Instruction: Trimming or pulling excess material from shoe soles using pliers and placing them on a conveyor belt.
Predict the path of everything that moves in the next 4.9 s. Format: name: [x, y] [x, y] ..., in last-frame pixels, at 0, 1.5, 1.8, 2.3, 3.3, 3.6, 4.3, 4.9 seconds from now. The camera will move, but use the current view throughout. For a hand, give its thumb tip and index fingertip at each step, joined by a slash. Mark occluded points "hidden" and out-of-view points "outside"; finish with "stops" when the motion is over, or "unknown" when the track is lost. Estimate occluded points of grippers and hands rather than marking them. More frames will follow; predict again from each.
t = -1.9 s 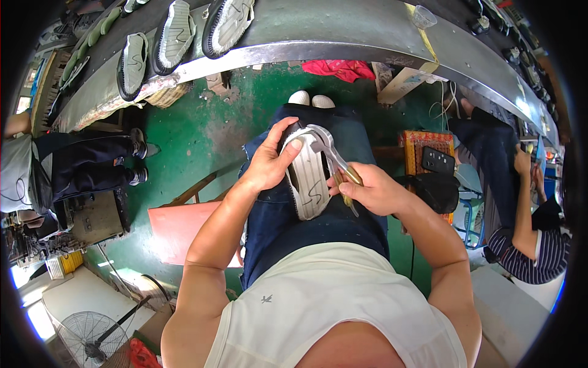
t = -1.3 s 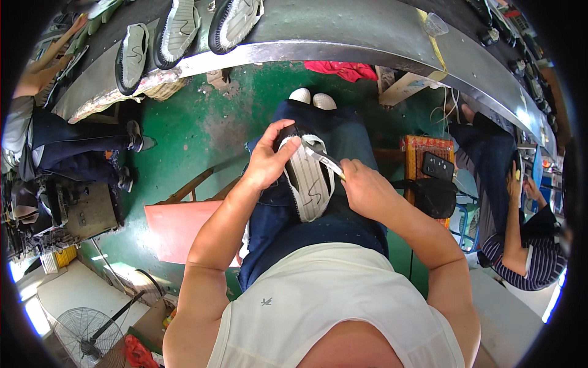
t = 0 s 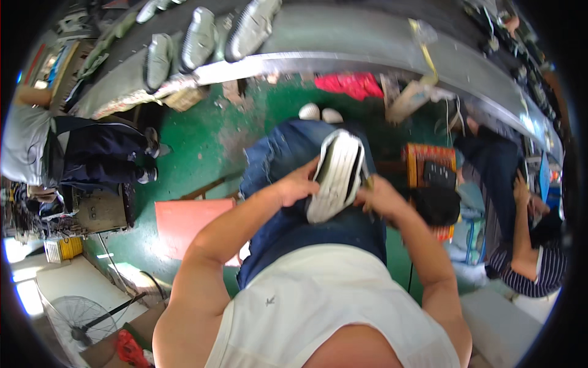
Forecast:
metal lasting pliers: [366, 175] [357, 167] [352, 182] [383, 183] [347, 171] [351, 175] [362, 177] [350, 154]
black shoe with white insole: [335, 177] [341, 178] [339, 173] [340, 163] [335, 175] [337, 171] [341, 170] [340, 175]
left hand: [321, 191]/[333, 160] [334, 190]/[340, 169] [324, 204]/[314, 167] [357, 143]/[343, 126] [317, 157]/[337, 164] [332, 158]/[331, 148] [336, 163]/[345, 147] [339, 166]/[332, 151]
right hand: [358, 194]/[359, 191] [361, 177]/[367, 175] [357, 192]/[365, 193] [377, 200]/[376, 202] [359, 187]/[366, 185] [354, 194]/[361, 194] [363, 188]/[359, 195] [361, 165]/[363, 175]

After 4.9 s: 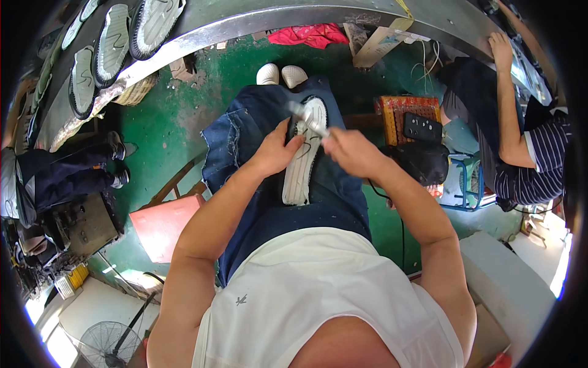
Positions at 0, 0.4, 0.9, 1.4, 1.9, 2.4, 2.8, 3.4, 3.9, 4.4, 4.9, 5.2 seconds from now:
metal lasting pliers: [312, 123] [323, 173] [306, 166] [323, 192] [330, 167] [331, 146] [340, 146] [340, 146] [308, 137] [292, 119] [301, 121] [304, 102]
black shoe with white insole: [303, 151] [301, 152] [297, 154] [303, 155] [306, 148] outside outside outside hidden hidden hidden hidden
black shoe with white insole: [156, 24] [156, 24] [156, 24] [156, 24] [156, 24] [156, 24] [156, 24] outside [267, 131] [267, 132] [270, 130] [274, 130]
left hand: [302, 138]/[292, 119] [304, 137]/[302, 125] [300, 135]/[299, 127] [303, 158]/[287, 131] [304, 178]/[283, 145] [242, 30]/[249, 16] outside outside [255, 108]/[246, 79] [252, 105]/[252, 81] [259, 100]/[256, 78] [248, 119]/[258, 75]
right hand: [326, 135]/[331, 144] [342, 189]/[339, 175] [326, 178]/[329, 170] [340, 197]/[342, 192] [338, 190]/[344, 193] [337, 158]/[338, 168] [341, 153]/[342, 165] [338, 160]/[339, 165] [315, 169]/[311, 151] [295, 136]/[298, 131] [311, 149]/[314, 140] [295, 135]/[310, 123]

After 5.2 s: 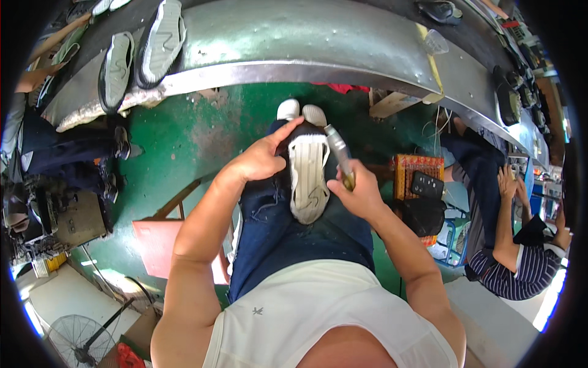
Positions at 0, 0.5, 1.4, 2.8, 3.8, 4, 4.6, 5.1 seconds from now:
metal lasting pliers: [341, 155] [342, 133] [359, 174] [320, 202] [330, 204] [333, 201] [325, 203] [336, 173]
black shoe with white insole: [308, 175] [309, 169] [321, 185] [319, 181] [323, 179] [328, 182] [320, 176] [325, 179]
left hand: [287, 160]/[304, 119] [296, 155]/[287, 128] [302, 172]/[298, 180] [315, 217]/[303, 181] [319, 216]/[306, 180] [318, 218]/[303, 179] [288, 172]/[300, 168] [313, 187]/[311, 161]
right hand: [329, 184]/[341, 174] [329, 159]/[334, 151] [339, 198]/[339, 188] [341, 215]/[339, 207] [353, 214]/[345, 194] [362, 220]/[357, 211] [334, 224]/[339, 219] [342, 192]/[345, 182]

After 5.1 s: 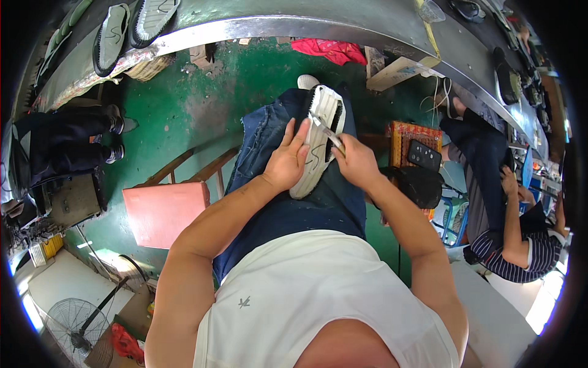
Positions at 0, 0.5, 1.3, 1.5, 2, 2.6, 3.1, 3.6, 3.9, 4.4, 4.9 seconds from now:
metal lasting pliers: [329, 134] [331, 110] [322, 161] [322, 162] [342, 165] [362, 149] [363, 161] [341, 154] [338, 156] [339, 155] [334, 150]
black shoe with white insole: [318, 141] [317, 143] [317, 147] [318, 148] [318, 147] [322, 127] [318, 147] stops
left hand: [305, 147]/[303, 121] [310, 154]/[315, 127] [305, 165]/[292, 142] [305, 168]/[291, 141] [301, 184]/[290, 134] [289, 151]/[300, 102] [317, 153]/[311, 112] [306, 141]/[300, 145] [307, 135]/[300, 139] [310, 141]/[297, 150] [313, 126]/[317, 122]
right hand: [335, 153]/[339, 144] [339, 123]/[351, 128] [329, 171]/[338, 171] [329, 174]/[336, 173] [343, 177]/[342, 181] [364, 160]/[353, 167] [361, 182]/[361, 181] [344, 170]/[339, 171] [340, 181]/[337, 179] [343, 177]/[341, 178] [337, 168]/[345, 168]

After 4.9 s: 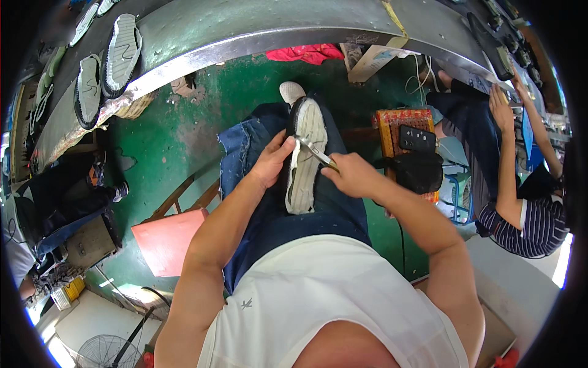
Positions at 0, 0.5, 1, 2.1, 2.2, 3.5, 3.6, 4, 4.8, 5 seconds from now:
metal lasting pliers: [318, 155] [322, 158] [325, 129] [326, 193] [326, 195] [430, 17] [428, 15] [429, 17] [432, 26] [435, 28]
black shoe with white insole: [305, 155] [309, 156] [310, 158] [313, 159] [313, 159] outside outside outside stops
left hand: [292, 135]/[298, 130] [307, 137]/[306, 132] [315, 138]/[305, 134] [311, 167]/[294, 134] [312, 165]/[295, 133] outside outside outside outside outside
right hand: [325, 172]/[334, 169] [318, 177]/[323, 182] [336, 138]/[341, 150] [341, 204]/[346, 197] [340, 205]/[346, 197] [432, 24]/[441, 27] [432, 22]/[441, 24] [434, 26]/[442, 24] [434, 34]/[443, 28] [436, 36]/[444, 30]

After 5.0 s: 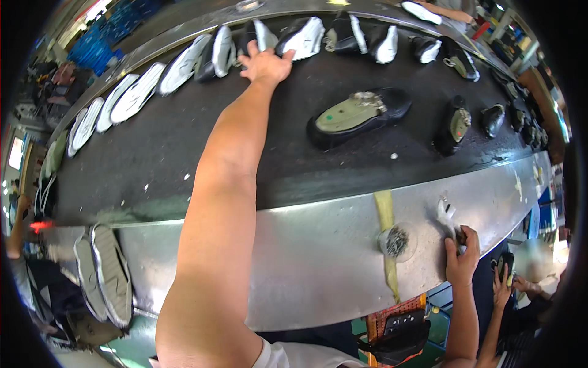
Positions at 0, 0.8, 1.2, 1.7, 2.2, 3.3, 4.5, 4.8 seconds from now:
metal lasting pliers: [452, 227] [374, 325] [353, 340] outside outside [343, 363] outside outside
black shoe with white insole: [112, 274] [112, 274] [112, 274] [112, 274] [112, 274] outside outside outside
black shoe with white insole: [258, 39] [131, 260] stops
black shoe with white insole: [300, 39] [166, 273] stops
blue denim lap cloth: [308, 336] [308, 336] [288, 348] outside outside stops
left hand: [292, 55]/[272, 53] [174, 341]/[159, 335] [227, 330]/[226, 328] outside [117, 310]/[99, 298] outside outside/[277, 361] outside/[275, 361]
right hand: [449, 243]/[461, 230] [361, 343]/[371, 330] [344, 350]/[350, 345] outside outside outside outside outside

